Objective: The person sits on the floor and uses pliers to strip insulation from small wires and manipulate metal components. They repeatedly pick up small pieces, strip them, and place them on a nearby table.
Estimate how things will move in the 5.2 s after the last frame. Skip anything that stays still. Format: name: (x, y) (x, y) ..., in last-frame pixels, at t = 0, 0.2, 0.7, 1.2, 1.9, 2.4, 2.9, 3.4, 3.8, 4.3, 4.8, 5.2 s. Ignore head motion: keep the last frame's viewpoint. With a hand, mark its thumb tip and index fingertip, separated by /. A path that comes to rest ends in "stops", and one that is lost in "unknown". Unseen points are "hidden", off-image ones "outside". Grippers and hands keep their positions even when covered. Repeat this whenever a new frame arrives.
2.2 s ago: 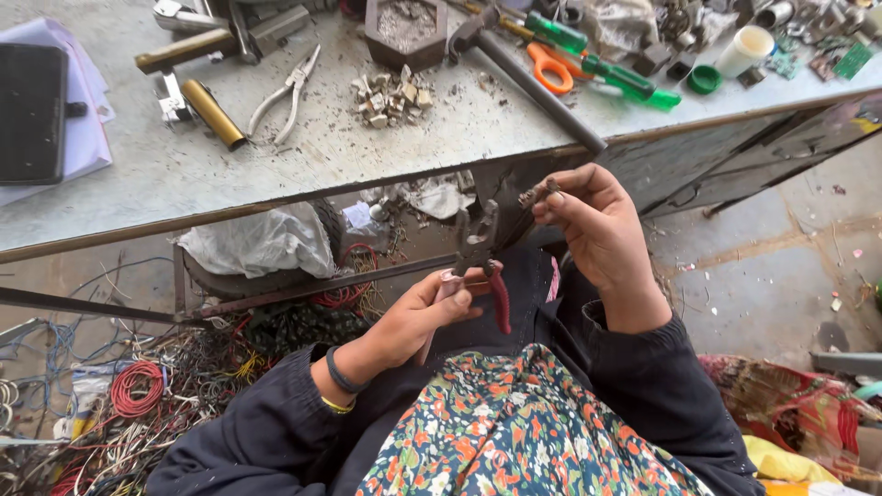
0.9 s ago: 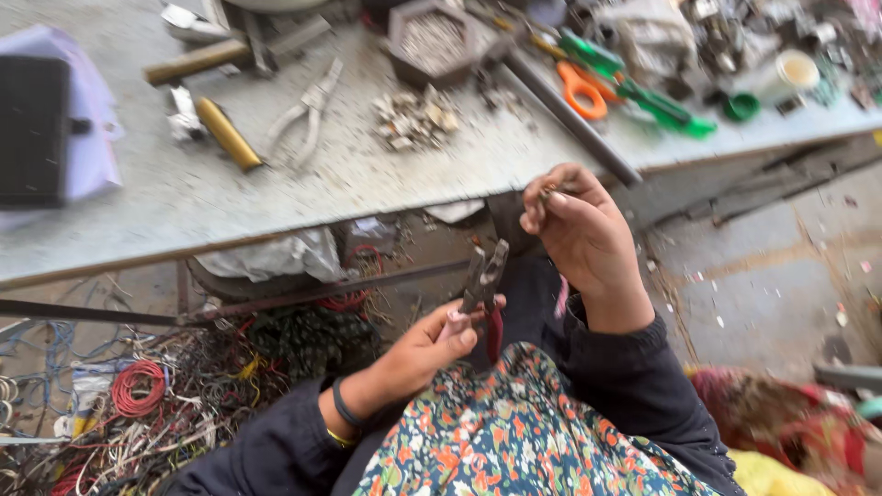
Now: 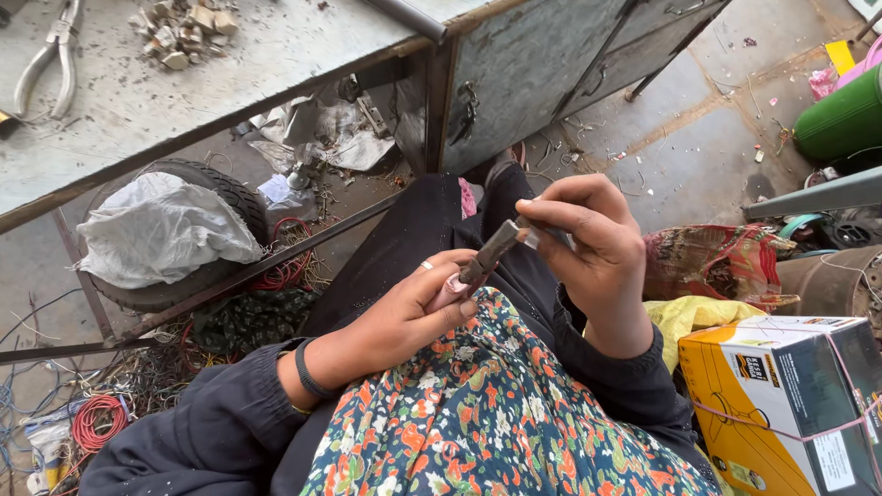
red-handled combination pliers: (475, 270) (484, 280) (483, 279) (465, 266) (393, 228) (145, 264) (173, 285) (294, 268) (441, 278) (461, 303) (472, 326) (470, 324)
silver needle-nose pliers: (61, 34) (61, 34) (61, 34) (61, 34) (61, 34) (61, 34) (93, 31) (462, 177) (562, 298) (550, 299) (564, 320) (556, 320)
small metal contact piece with bent strip: (528, 233) (547, 241) (527, 234) (512, 220) (425, 154) (131, 211) (195, 247) (338, 218) (490, 233) (513, 265) (537, 297) (526, 297)
left hand: (473, 307)/(479, 292) (482, 317)/(482, 306) (484, 320)/(484, 283) (473, 321)/(480, 290) (413, 277)/(413, 247) (219, 273)/(199, 243) (231, 292)/(213, 261) (323, 301)/(317, 272) (445, 334)/(454, 310) (457, 354)/(468, 327) (465, 366)/(471, 337) (466, 360)/(473, 328)
right hand: (520, 234)/(527, 203) (541, 249)/(544, 214) (515, 257)/(512, 223) (531, 242)/(542, 221) (484, 185)/(479, 164) (92, 92)/(108, 76) (116, 56)/(144, 58) (472, 188)/(449, 167) (563, 331)/(548, 282) (547, 333)/(539, 280) (567, 347)/(550, 298) (556, 377)/(545, 291)

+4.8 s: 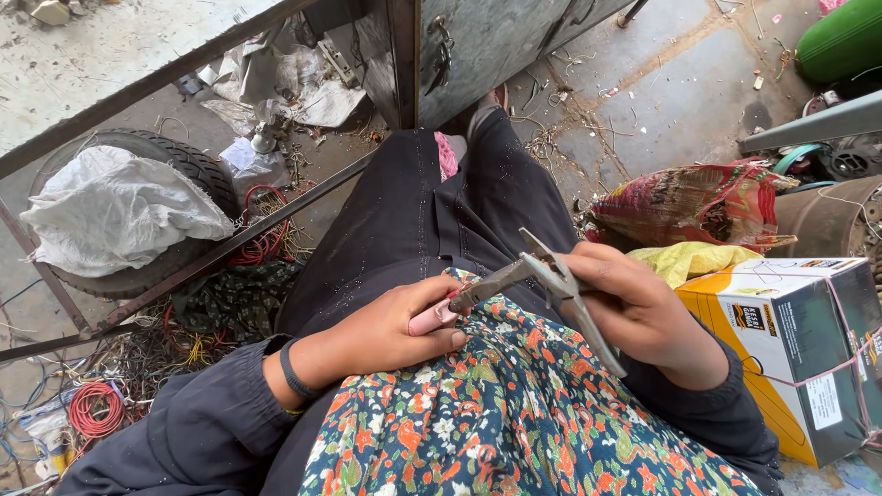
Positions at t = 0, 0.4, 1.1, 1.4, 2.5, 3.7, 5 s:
red-handled combination pliers: (466, 298) (462, 296) (467, 300) (471, 295) (487, 267) (452, 222) (471, 267)
silver needle-nose pliers: (565, 287) (557, 287) (563, 277) (570, 283) (615, 249) (551, 256) (546, 264)
small metal contact piece with bent strip: (535, 262) (523, 263) (532, 272) (546, 274) (567, 235) (507, 165) (544, 237)
left hand: (459, 341)/(465, 309) (460, 335)/(467, 299) (454, 335)/(458, 313) (447, 341)/(455, 337) (472, 301)/(474, 271) (456, 272)/(462, 239) (453, 293)/(469, 266)
right hand: (569, 314)/(548, 263) (558, 347)/(543, 256) (561, 261)/(558, 226) (583, 239)/(563, 219) (566, 248)/(578, 238) (526, 298)/(514, 247) (528, 295)/(539, 279)

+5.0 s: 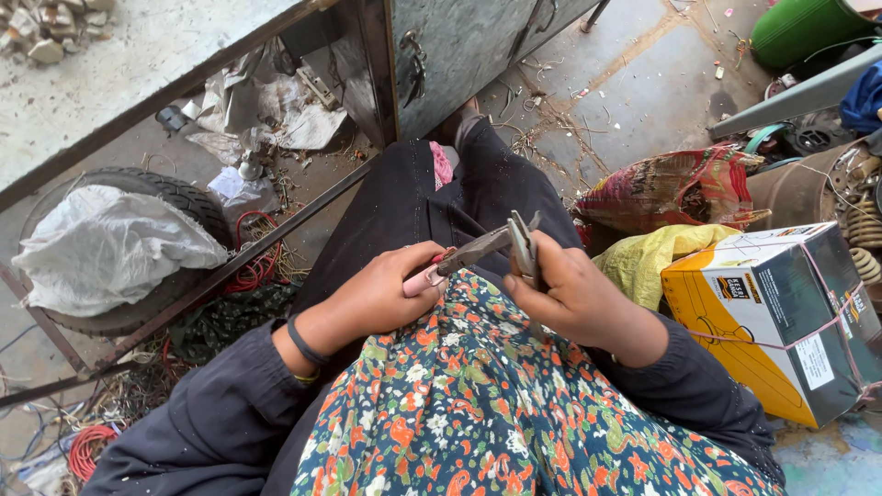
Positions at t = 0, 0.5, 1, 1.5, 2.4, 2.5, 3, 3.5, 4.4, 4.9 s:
red-handled combination pliers: (453, 262) (437, 281) (438, 246) (441, 232) (467, 275) (468, 277) (465, 259) (345, 198) (412, 255) (431, 252)
silver needle-nose pliers: (524, 251) (515, 275) (529, 241) (576, 216) (593, 245) (596, 244) (600, 224) (422, 317) (610, 231) (545, 236)
small metal contact piece with bent strip: (521, 226) (506, 263) (495, 213) (487, 191) (541, 240) (543, 241) (528, 219) (329, 124) (451, 203) (494, 208)
left hand: (438, 288)/(451, 262) (413, 318)/(424, 310) (429, 301)/(438, 291) (437, 287)/(443, 277) (452, 316)/(474, 271) (451, 317)/(473, 270) (442, 292)/(454, 266) (395, 227)/(391, 202) (422, 278)/(425, 246) (416, 285)/(422, 236)
right hand: (511, 283)/(520, 267) (528, 290)/(523, 256) (544, 259)/(547, 225) (523, 243)/(538, 203) (547, 254)/(541, 229) (549, 256)/(541, 231) (549, 259)/(570, 207) (457, 323)/(445, 316) (612, 288)/(598, 266) (538, 276)/(550, 264)

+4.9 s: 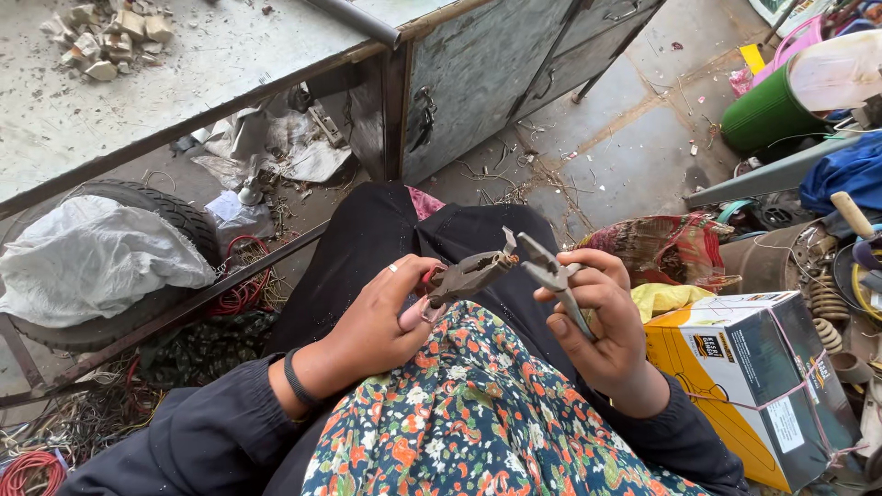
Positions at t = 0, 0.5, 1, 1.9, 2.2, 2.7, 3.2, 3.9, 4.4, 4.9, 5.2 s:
red-handled combination pliers: (448, 285) (451, 288) (447, 287) (455, 282) (458, 277) (456, 290) (450, 337) (460, 271) (453, 273) (453, 335) (456, 333)
silver needle-nose pliers: (557, 280) (552, 285) (559, 283) (548, 284) (549, 281) (550, 288) (548, 324) (545, 257) (537, 256) (550, 312) (547, 311)
small metal contact piece with bent strip: (510, 251) (512, 260) (509, 258) (516, 261) (522, 260) (522, 271) (516, 326) (527, 243) (521, 241) (523, 313) (518, 314)
left hand: (431, 315)/(442, 270) (431, 315)/(441, 271) (430, 311)/(439, 269) (434, 302)/(438, 263) (432, 294)/(435, 258) (429, 305)/(442, 278) (422, 374)/(437, 362) (439, 300)/(438, 264) (436, 296)/(432, 271) (417, 393)/(432, 380) (416, 388)/(440, 381)
right hand: (548, 315)/(560, 305) (549, 316)/(561, 308) (548, 308)/(568, 300) (540, 309)/(562, 304) (535, 311)/(573, 272) (541, 295)/(548, 280) (548, 304)/(544, 277) (529, 285)/(525, 258) (528, 276)/(531, 234) (561, 297)/(543, 262) (556, 288)/(541, 261)

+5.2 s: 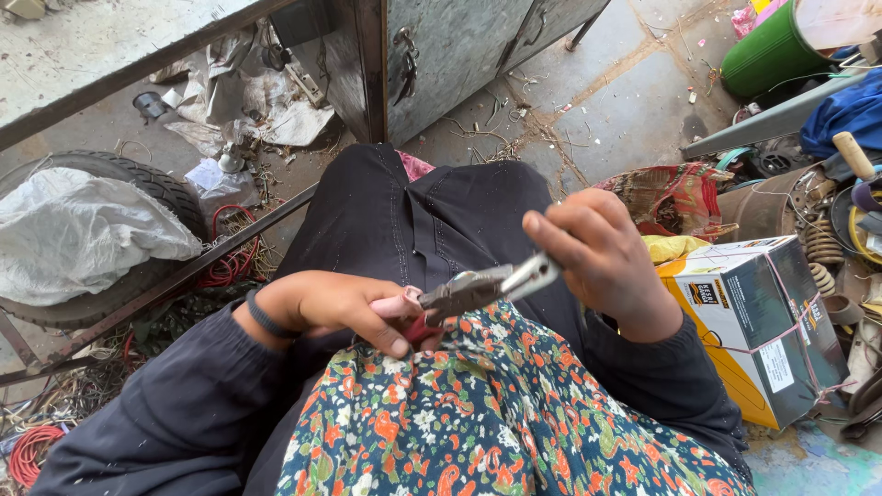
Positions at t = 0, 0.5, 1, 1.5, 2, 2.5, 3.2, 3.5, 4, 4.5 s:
red-handled combination pliers: (441, 302) (453, 264) (454, 283) (447, 291) (442, 317) (436, 310) (436, 308) stops
silver needle-nose pliers: (535, 274) (626, 210) (586, 253) (581, 261) (572, 325) (560, 310) (559, 287) (562, 286) (564, 280) (560, 260)
small metal contact piece with bent strip: (504, 278) (530, 223) (535, 253) (532, 263) (530, 301) (522, 291) (521, 287) (525, 286) (520, 283) (515, 276)
left hand: (400, 360)/(427, 351) (432, 318)/(445, 300) (428, 333)/(444, 312) (422, 343)/(437, 326) (405, 360)/(430, 345) (400, 357)/(430, 344) (399, 357)/(428, 344) (401, 357)/(429, 342) (401, 355)/(431, 338) (407, 354)/(431, 335)
right hand: (544, 249)/(527, 221) (571, 245)/(569, 232) (540, 261)/(548, 249) (534, 281)/(543, 261) (536, 322)/(540, 302) (534, 310)/(534, 294) (529, 303)/(538, 286) (531, 307)/(536, 288) (530, 303)/(531, 282) (528, 288)/(536, 283)

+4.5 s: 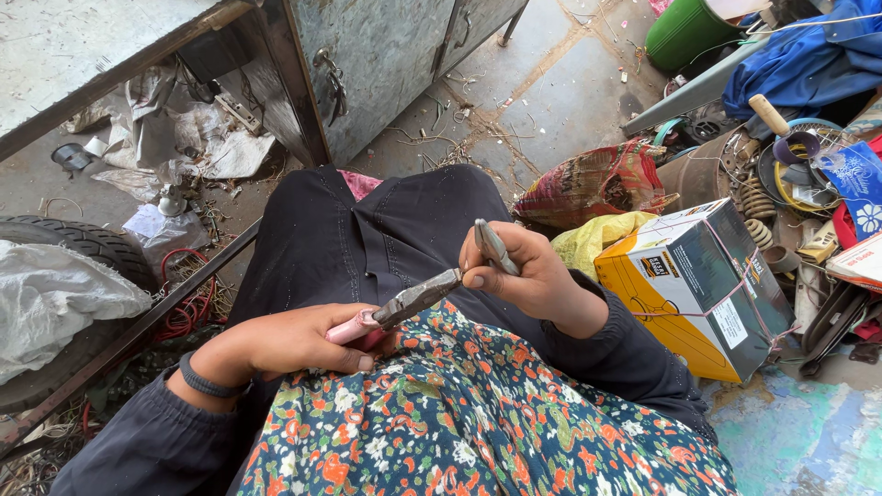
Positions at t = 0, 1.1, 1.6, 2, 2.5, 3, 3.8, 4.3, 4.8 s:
red-handled combination pliers: (390, 311) (389, 309) (390, 311) (385, 308) (378, 306) (388, 300) (220, 274) (43, 325) (51, 304)
silver needle-nose pliers: (496, 249) (490, 245) (496, 203) (619, 174) (726, 270) (721, 259) (425, 202) (240, 195) outside
small metal contact piece with bent strip: (460, 273) (457, 269) (452, 267) (445, 265) (432, 266) (441, 259) (241, 185) (14, 235) outside
left hand: (369, 371)/(393, 346) (370, 368)/(388, 346) (370, 367)/(385, 348) (368, 366)/(382, 350) (370, 360)/(383, 346) (377, 358)/(389, 344) (229, 348)/(255, 314) (77, 387)/(111, 346) (86, 361)/(124, 302)
right hand: (469, 283)/(478, 276) (469, 279)/(470, 265) (486, 249)/(480, 243) (597, 208)/(592, 205) (694, 280)/(703, 275) (686, 275)/(696, 269) (426, 234)/(427, 224) outside outside

